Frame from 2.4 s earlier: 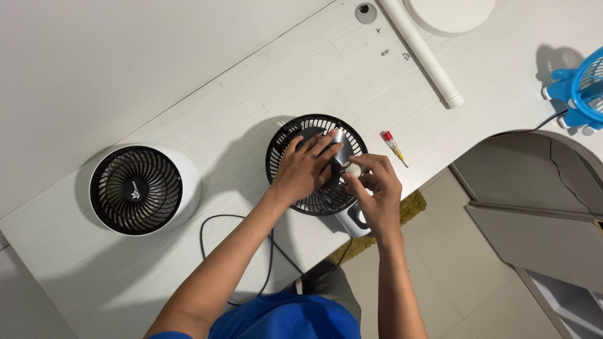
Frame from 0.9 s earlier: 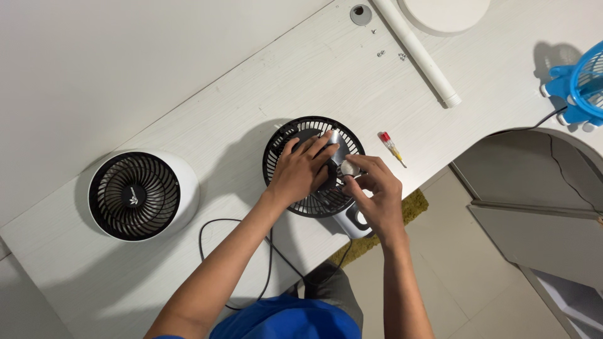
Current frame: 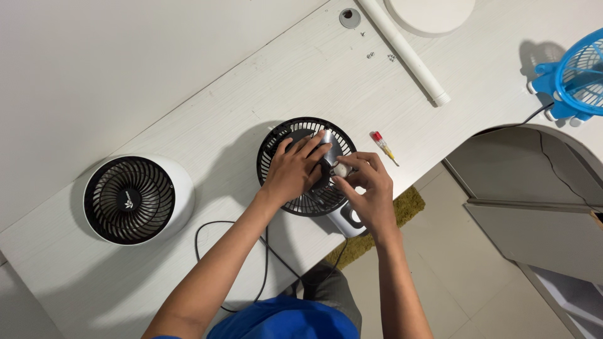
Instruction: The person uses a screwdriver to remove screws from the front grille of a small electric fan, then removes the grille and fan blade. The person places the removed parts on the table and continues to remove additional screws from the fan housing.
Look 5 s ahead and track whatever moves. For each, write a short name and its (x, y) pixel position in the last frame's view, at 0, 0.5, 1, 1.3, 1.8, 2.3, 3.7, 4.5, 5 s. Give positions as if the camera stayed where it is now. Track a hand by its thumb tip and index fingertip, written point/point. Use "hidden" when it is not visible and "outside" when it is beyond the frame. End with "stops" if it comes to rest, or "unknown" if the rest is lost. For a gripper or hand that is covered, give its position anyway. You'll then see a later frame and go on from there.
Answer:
small round silver motor with wires: (340, 170) (339, 170) (343, 174) (342, 176) (342, 182) (341, 183) (341, 173) stops
right hand: (335, 179)/(338, 161) (337, 179)/(337, 160) (341, 183)/(335, 165) (333, 185)/(337, 167) (334, 187)/(337, 171) (334, 189)/(338, 174) (336, 180)/(339, 162) (333, 179)/(336, 163) (335, 176)/(336, 157)

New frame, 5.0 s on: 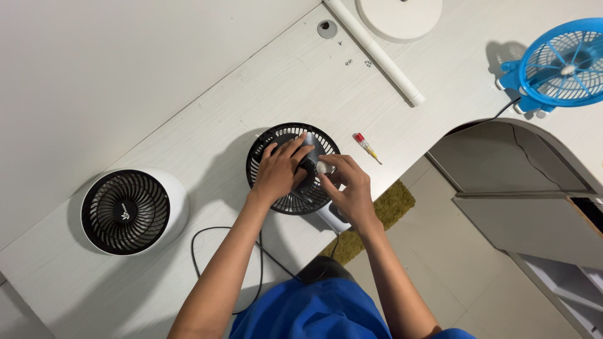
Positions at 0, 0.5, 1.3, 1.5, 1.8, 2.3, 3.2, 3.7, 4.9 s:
small round silver motor with wires: (323, 168) (321, 166) (320, 162) (320, 158) (321, 159) (320, 159) (321, 160) (326, 171) (323, 189)
left hand: (304, 170)/(310, 148) (305, 169)/(311, 147) (306, 168)/(310, 147) (305, 168)/(311, 146) (305, 167)/(311, 146) (303, 169)/(311, 145) (298, 170)/(311, 149) (295, 170)/(307, 156) (293, 196)/(294, 176)
right hand: (319, 176)/(318, 158) (319, 174)/(318, 155) (315, 168)/(317, 152) (317, 168)/(321, 147) (315, 166)/(318, 149) (316, 168)/(318, 151) (314, 169)/(318, 150) (318, 179)/(323, 160) (317, 196)/(324, 178)

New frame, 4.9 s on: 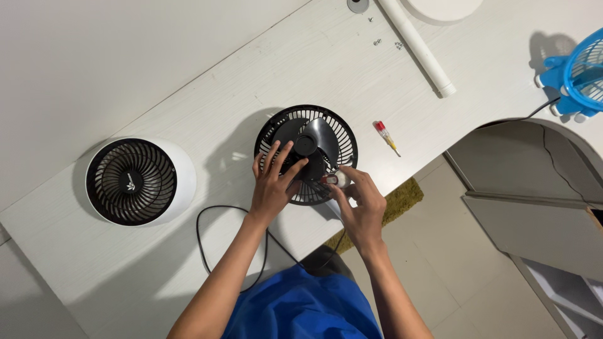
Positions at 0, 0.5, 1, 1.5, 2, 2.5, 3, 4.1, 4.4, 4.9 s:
left hand: (303, 182)/(307, 162) (309, 184)/(301, 164) (315, 176)/(304, 143) (311, 167)/(316, 152) (311, 164)/(318, 152) (311, 164)/(318, 152) (313, 164)/(319, 153) stops

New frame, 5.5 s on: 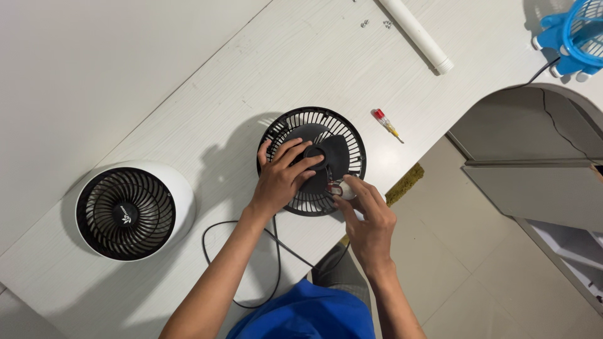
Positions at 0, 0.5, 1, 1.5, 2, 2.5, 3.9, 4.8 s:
right hand: (338, 199)/(345, 176) (338, 199)/(343, 177) (331, 200)/(337, 178) (327, 186)/(340, 173) (329, 191)/(344, 176) (327, 187)/(341, 180) (329, 195)/(346, 185) (329, 195)/(343, 188)

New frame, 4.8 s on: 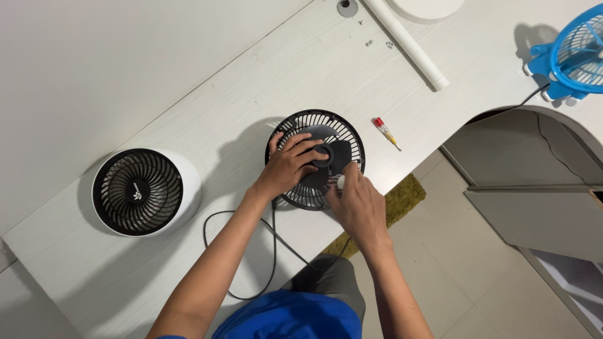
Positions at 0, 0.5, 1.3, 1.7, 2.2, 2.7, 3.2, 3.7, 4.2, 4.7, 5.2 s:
right hand: (330, 182)/(344, 176) (331, 177)/(347, 168) (332, 174)/(351, 173) (329, 177)/(344, 171) (328, 176)/(346, 169) (327, 177)/(342, 171) (325, 176)/(339, 168) (328, 186)/(328, 165) (327, 186)/(332, 164) (327, 185)/(328, 165) (325, 184)/(328, 170)

